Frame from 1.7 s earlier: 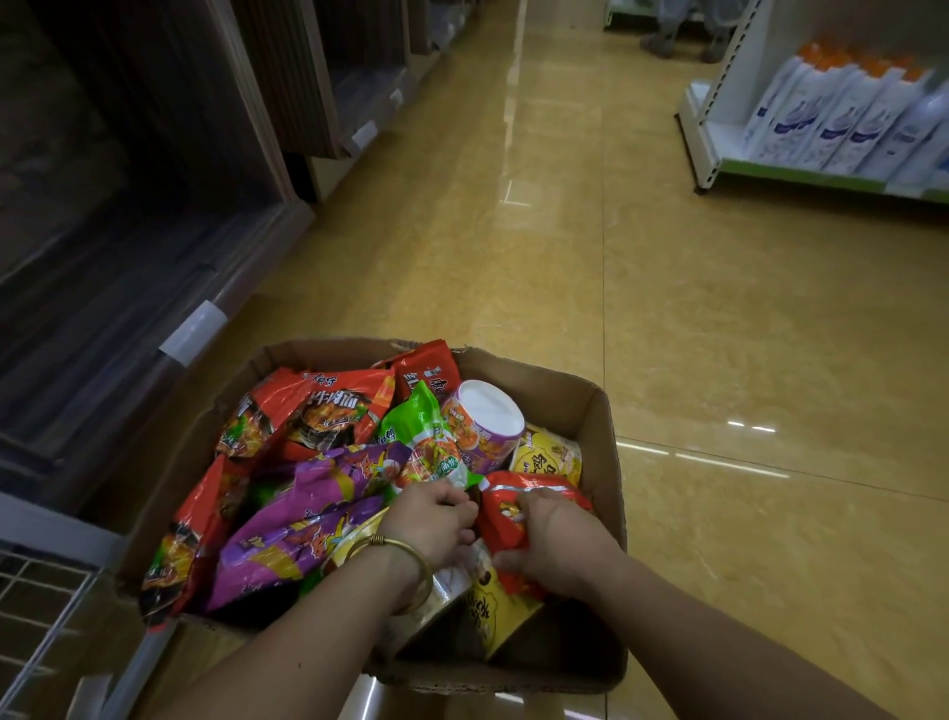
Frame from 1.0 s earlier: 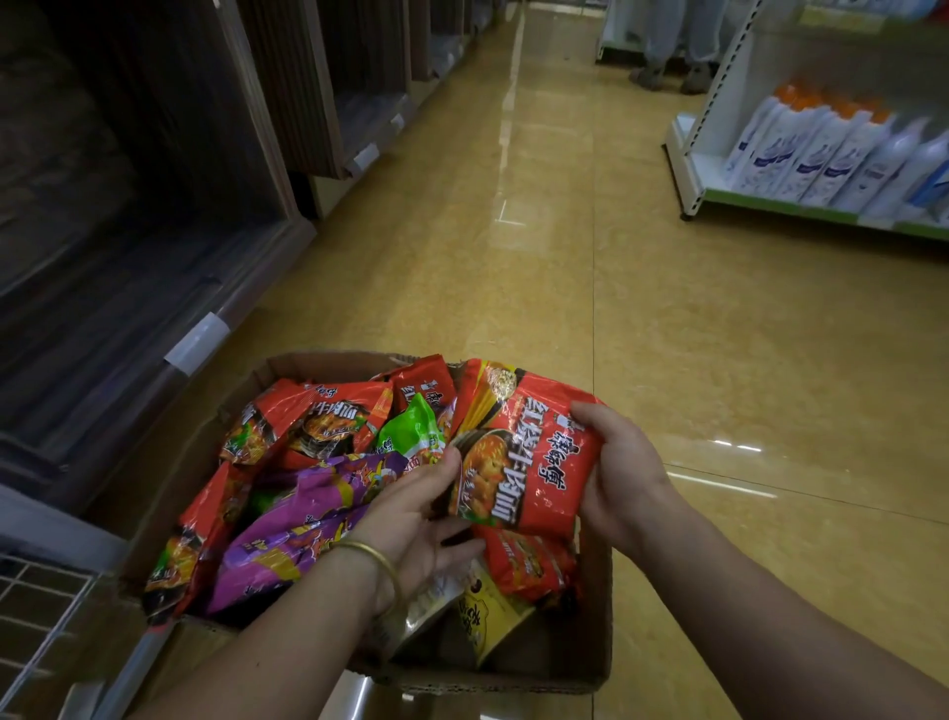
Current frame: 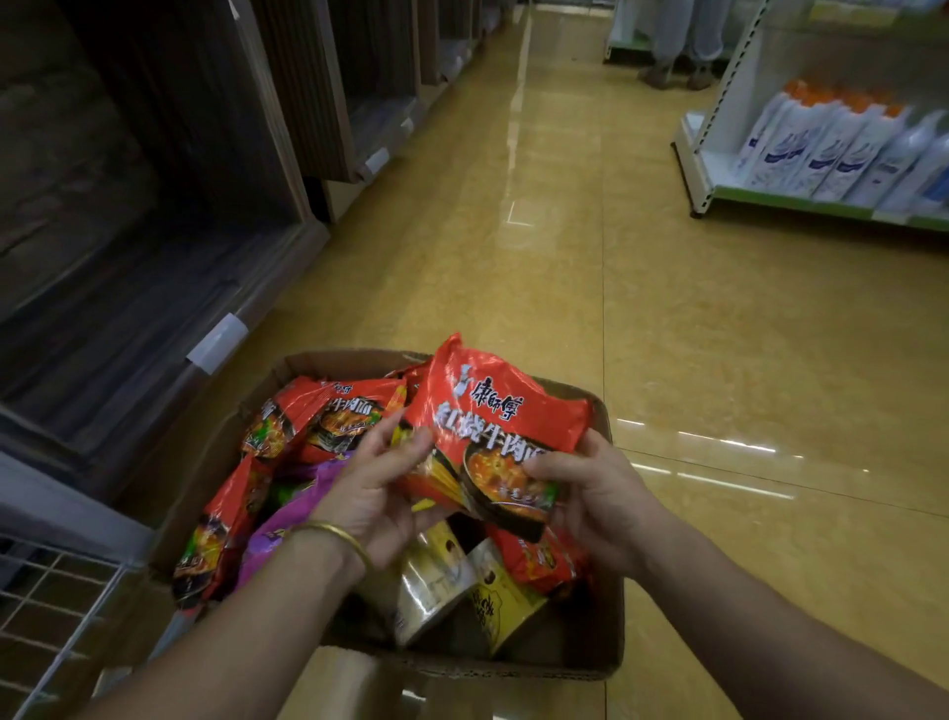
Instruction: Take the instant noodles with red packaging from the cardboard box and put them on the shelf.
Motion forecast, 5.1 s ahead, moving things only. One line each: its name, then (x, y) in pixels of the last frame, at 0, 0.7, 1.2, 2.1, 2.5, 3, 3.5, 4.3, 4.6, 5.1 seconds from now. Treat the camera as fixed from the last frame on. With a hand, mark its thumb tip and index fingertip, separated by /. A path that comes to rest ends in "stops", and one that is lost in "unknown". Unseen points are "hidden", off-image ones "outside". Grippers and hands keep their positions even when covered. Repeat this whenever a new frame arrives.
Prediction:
red instant noodle packet: (489, 438) (441, 465) (423, 460) (373, 427) (380, 452) (356, 439) (226, 348) hidden hidden hidden
red instant noodle packet: (537, 558) (537, 558) (514, 538) (555, 459) (517, 455) (527, 434) (470, 303) hidden hidden hidden
left hand: (441, 444)/(432, 415) (437, 503)/(419, 469) (418, 493)/(402, 470) (374, 453)/(355, 426) (387, 486)/(370, 459) (346, 475)/(330, 444) (198, 411)/(197, 372) unknown
right hand: (517, 473)/(526, 431) (544, 458)/(545, 470) (510, 626)/(521, 514) (596, 432)/(583, 430) (552, 455)/(544, 445) (553, 460)/(553, 428) (506, 357)/(512, 338) unknown

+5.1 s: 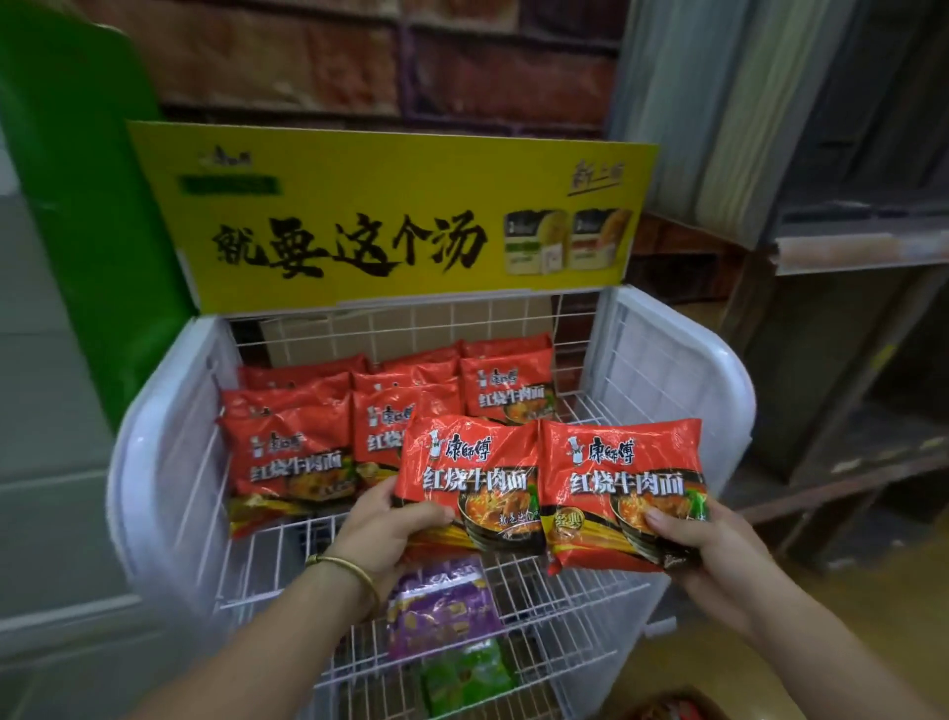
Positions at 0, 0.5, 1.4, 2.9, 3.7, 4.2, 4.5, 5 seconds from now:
red instant noodle packet: (470, 484) (368, 451) (413, 431) (397, 454) (321, 472) (291, 480) (283, 482) (284, 486)
red instant noodle packet: (621, 493) (515, 440) (523, 416) (513, 412) stops
left hand: (456, 520)/(445, 487) (359, 488)/(345, 456) (408, 458)/(390, 437) (387, 481)/(369, 458) (304, 488)/(261, 454) (303, 527)/(310, 518) (313, 530)/(320, 508) (341, 506)/(348, 502)
right hand: (640, 514)/(640, 487) (527, 464)/(534, 443) (536, 431)/(537, 415) (520, 400)/(537, 396) (344, 491)/(362, 471) (317, 494)/(344, 473) (309, 493)/(352, 484) (371, 488)/(397, 502)

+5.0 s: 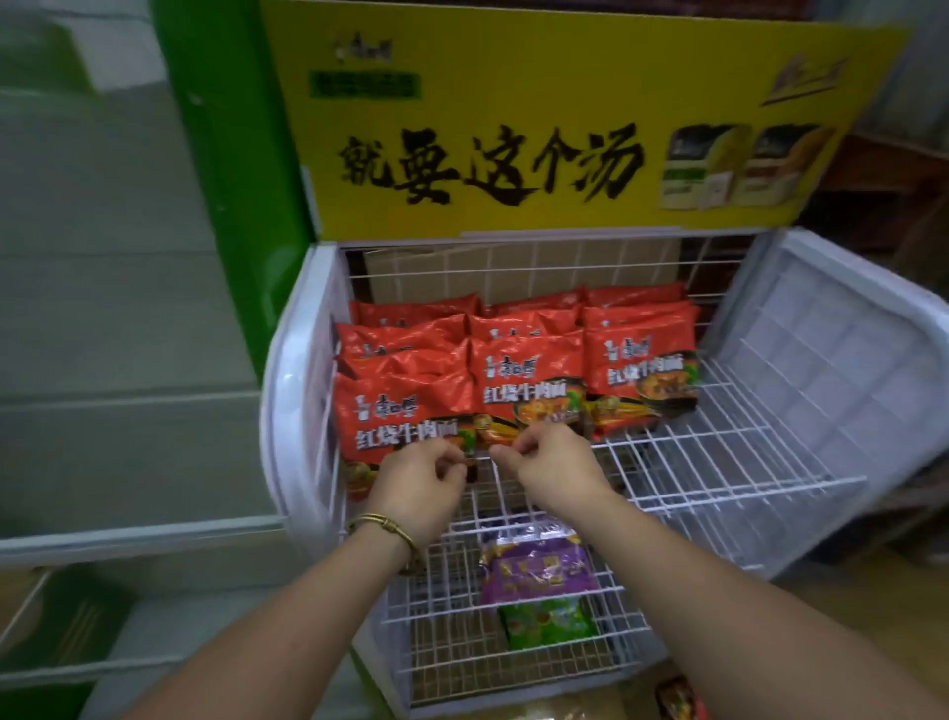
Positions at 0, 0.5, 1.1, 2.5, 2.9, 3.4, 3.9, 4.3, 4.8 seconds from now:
red instant noodle packet: hidden (731, 684) (731, 684) (731, 684) (731, 684) (731, 684) (737, 683) (769, 716) (738, 703)
left hand: (460, 457)/(465, 453) (736, 501)/(734, 500) outside (803, 694)/(790, 670) (748, 711)/(739, 689) outside/(710, 697) (711, 718)/(708, 708) (726, 700)/(723, 703) outside/(724, 699)
right hand: (491, 441)/(515, 459) (773, 517)/(795, 556) outside outside outside (740, 709)/(752, 707) (739, 698)/(748, 689) (779, 719)/outside outside/(804, 707)

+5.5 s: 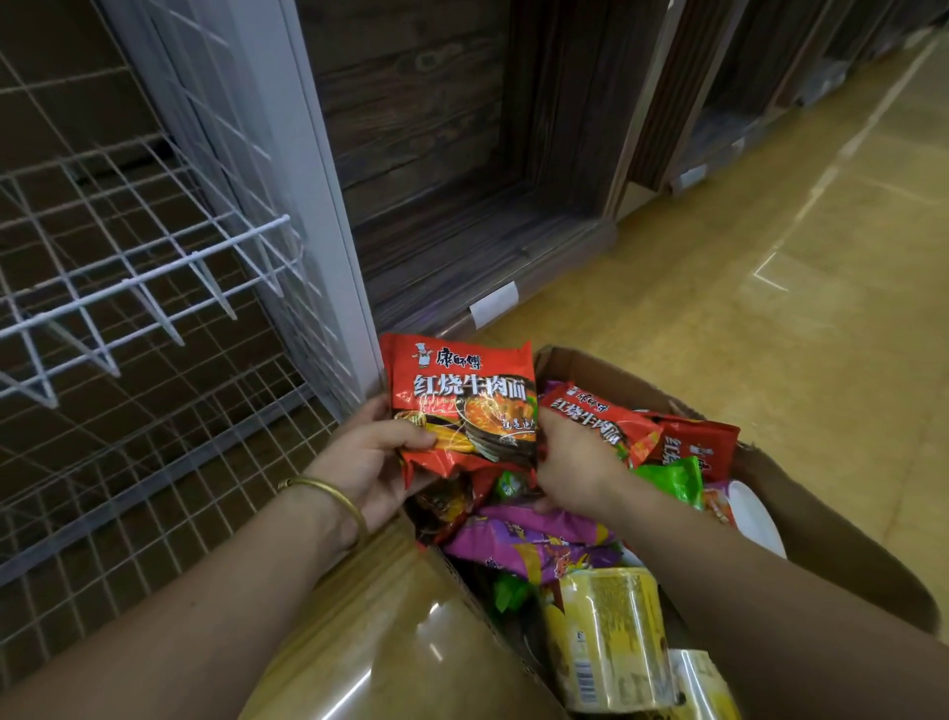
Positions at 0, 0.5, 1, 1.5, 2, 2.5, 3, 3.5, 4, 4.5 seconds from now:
red instant noodle packet: (461, 404) (453, 399) (465, 415) (473, 453) (471, 445) (493, 423) (545, 291) hidden hidden hidden
red instant noodle packet: (445, 505) (459, 493) (616, 441) (623, 451) (644, 448) (685, 434) outside hidden hidden hidden
left hand: (439, 444)/(437, 388) (421, 434)/(420, 384) (435, 458)/(438, 405) (488, 487)/(452, 442) (463, 491)/(442, 435) (490, 477)/(470, 413) (566, 347)/(523, 252) unknown
right hand: (540, 467)/(515, 427) (481, 495)/(484, 480) (607, 448)/(669, 368) (633, 462)/(640, 430) (666, 462)/(659, 447) (720, 439)/(684, 429) outside/(921, 306) unknown

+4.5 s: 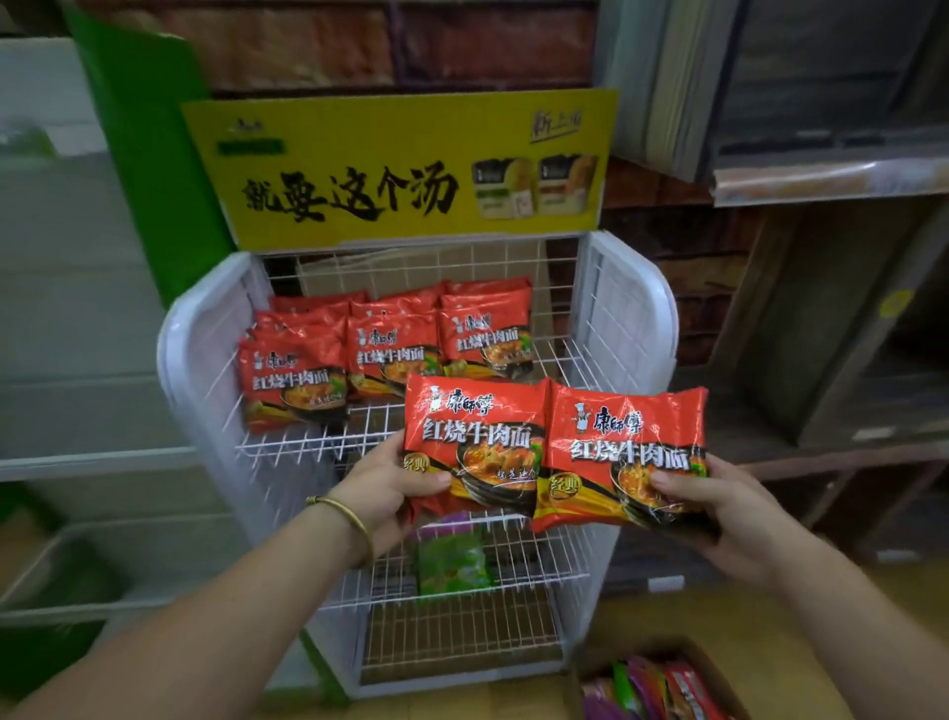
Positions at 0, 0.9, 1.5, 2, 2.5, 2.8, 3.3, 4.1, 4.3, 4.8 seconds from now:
red instant noodle packet: (474, 445) (389, 370) (403, 373) (408, 378) (404, 385) (394, 384) stops
red instant noodle packet: (621, 459) (501, 360) (498, 357) (500, 368) (497, 371) (494, 370) stops
left hand: (453, 488)/(453, 443) (365, 384)/(358, 352) (380, 379)/(369, 348) (390, 372)/(351, 335) (377, 401)/(366, 346) (418, 381)/(403, 387) (416, 381)/(405, 382) (461, 368)/(462, 372) (481, 372)/(482, 377) (565, 410)/(565, 414)
right hand: (649, 482)/(641, 458) (497, 362)/(507, 345) (493, 353)/(504, 339) (491, 364)/(514, 347) (496, 368)/(532, 342) (491, 367)/(515, 369) (477, 369)/(506, 367) (513, 376)/(520, 385) (528, 375)/(529, 386) (618, 430)/(615, 444)

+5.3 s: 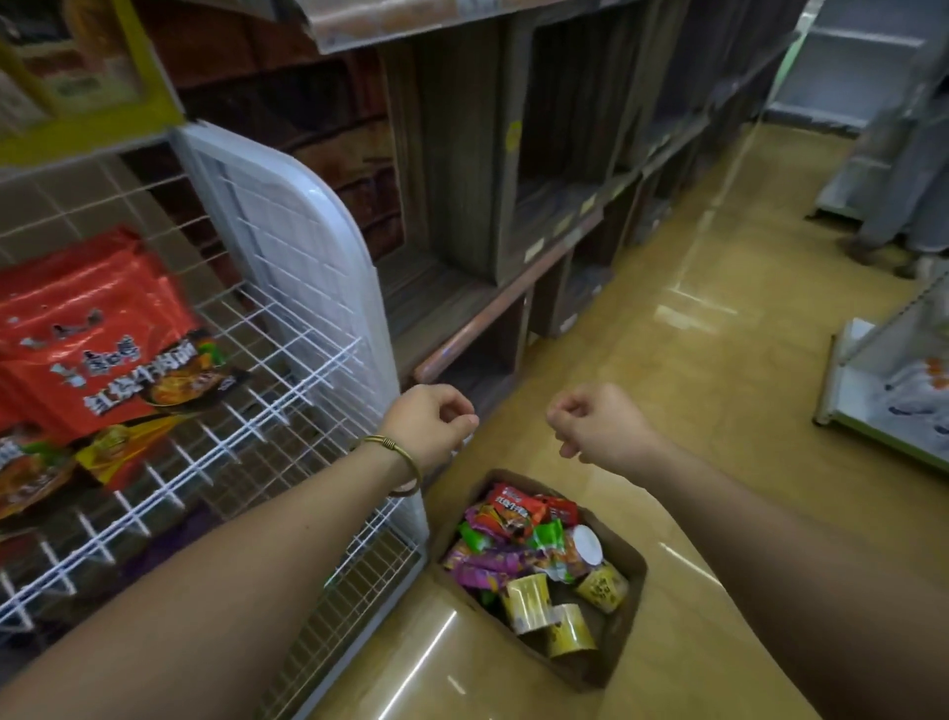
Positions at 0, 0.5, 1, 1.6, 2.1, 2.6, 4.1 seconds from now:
red instant noodle packet: (512, 511) (512, 511) (512, 511) (512, 511) (512, 511) (513, 513) (493, 516)
left hand: (474, 418)/(474, 419) (565, 431)/(564, 433) (547, 452)/(549, 454) (511, 488)/(515, 488) (498, 510)/(497, 495) (496, 511)/(493, 493) (494, 516)/(484, 510)
right hand: (550, 409)/(553, 423) (629, 429)/(630, 440) (600, 459)/(601, 468) (554, 486)/(555, 496) (530, 512)/(533, 519) (517, 511)/(529, 521) (570, 502)/(577, 490)

